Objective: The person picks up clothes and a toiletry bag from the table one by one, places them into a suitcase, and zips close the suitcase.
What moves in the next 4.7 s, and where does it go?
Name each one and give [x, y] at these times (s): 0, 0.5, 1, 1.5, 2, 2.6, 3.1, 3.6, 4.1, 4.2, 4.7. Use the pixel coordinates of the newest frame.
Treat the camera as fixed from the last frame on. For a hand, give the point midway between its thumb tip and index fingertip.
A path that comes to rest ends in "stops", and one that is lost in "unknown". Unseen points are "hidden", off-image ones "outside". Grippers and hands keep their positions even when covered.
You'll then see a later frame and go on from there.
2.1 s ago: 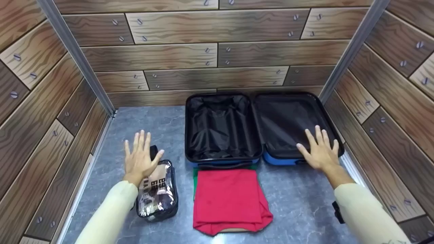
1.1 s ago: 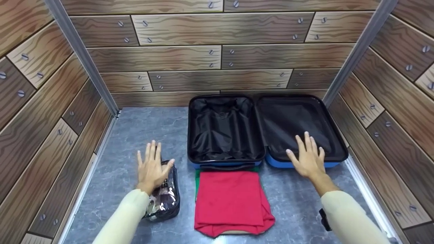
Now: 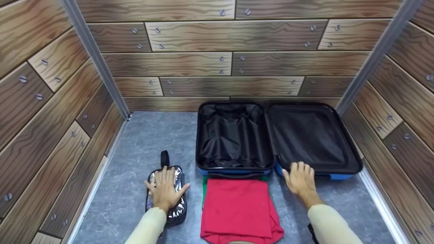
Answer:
clear toiletry bag with black trim: [167, 196] [166, 196] [166, 200] [170, 194] [167, 193] [170, 195] [170, 195] [170, 195] [161, 186] [160, 184] [164, 176]
left hand: [188, 177] [187, 177] [172, 184] [177, 180] [174, 181] [181, 187] [180, 188] [179, 188] [169, 180] [168, 180] [171, 172]

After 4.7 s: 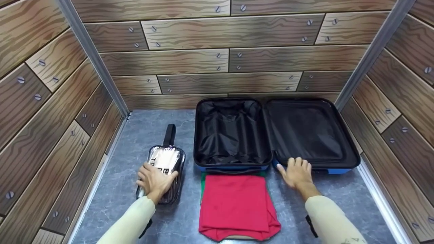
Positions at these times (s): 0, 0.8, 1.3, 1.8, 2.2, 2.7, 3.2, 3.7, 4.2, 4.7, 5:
clear toiletry bag with black trim: [163, 174] [169, 166] [176, 159] [184, 157] [193, 157] [200, 154] [205, 148] [205, 138] [203, 132] [211, 137] [210, 140]
left hand: [170, 169] [177, 161] [183, 156] [193, 154] [201, 153] [207, 150] [211, 145] [210, 136] [208, 131] [215, 138] [214, 140]

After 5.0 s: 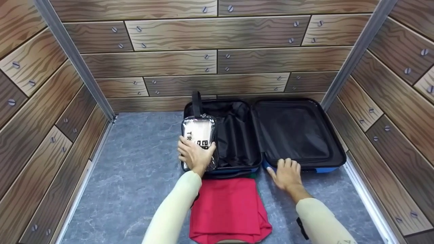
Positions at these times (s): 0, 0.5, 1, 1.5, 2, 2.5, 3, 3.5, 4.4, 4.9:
left hand: [204, 142] [201, 152] [218, 156] [220, 165] [220, 162] [222, 157] [222, 163] [219, 155] [195, 157] [198, 173]

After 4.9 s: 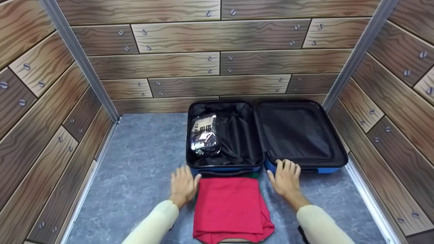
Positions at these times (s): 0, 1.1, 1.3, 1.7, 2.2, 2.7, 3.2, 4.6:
folded red garment: [231, 209] [229, 209] [229, 209] [229, 211] [230, 202] [230, 180] [230, 157] [224, 142]
left hand: [201, 172] [216, 185] [216, 185] [215, 187] [216, 179] [214, 162] [213, 142] [209, 133]
right hand: [277, 168] [249, 184] [249, 184] [250, 186] [254, 180] [255, 162] [254, 142] [251, 132]

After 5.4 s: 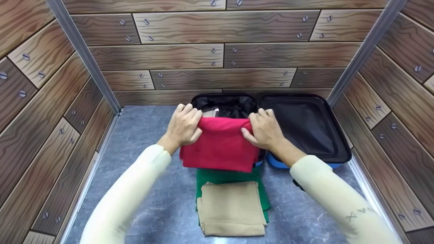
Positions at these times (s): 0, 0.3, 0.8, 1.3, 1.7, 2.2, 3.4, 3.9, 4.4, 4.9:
folded red garment: [221, 144] [225, 147] [227, 146] [227, 142] [227, 139] [224, 136] [226, 116] stops
folded beige garment: [231, 209] [231, 209] [231, 209] [231, 209] [231, 209] [231, 209] [231, 211] [231, 211] [231, 210] [230, 191]
left hand: [206, 123] [210, 127] [210, 127] [210, 122] [209, 120] [211, 132] [223, 191] [223, 193] [223, 188] [221, 172]
right hand: [254, 127] [252, 131] [255, 127] [255, 123] [254, 121] [249, 134] [248, 190] [246, 189] [249, 189] [252, 174]

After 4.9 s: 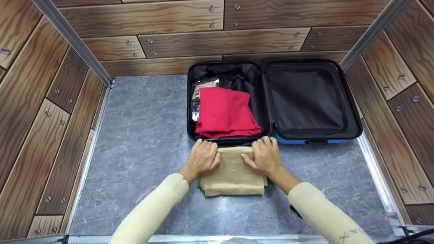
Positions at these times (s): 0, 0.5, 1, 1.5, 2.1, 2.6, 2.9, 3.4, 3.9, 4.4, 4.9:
folded beige garment: [233, 171] [228, 140] [229, 124] [229, 124] [226, 117] stops
folded green shirt: [268, 182] [268, 182] [268, 182] [268, 182] [268, 182] [268, 182] [268, 182] [268, 182] [268, 182] [234, 179] [234, 182]
left hand: [222, 152] [218, 129] [219, 109] [220, 106] [222, 109] [225, 123] [216, 142] [216, 155] [218, 159] [219, 162] [216, 164]
right hand: [255, 154] [252, 132] [256, 108] [251, 113] [250, 113] [248, 130] [256, 144] [257, 152] [257, 157] stops

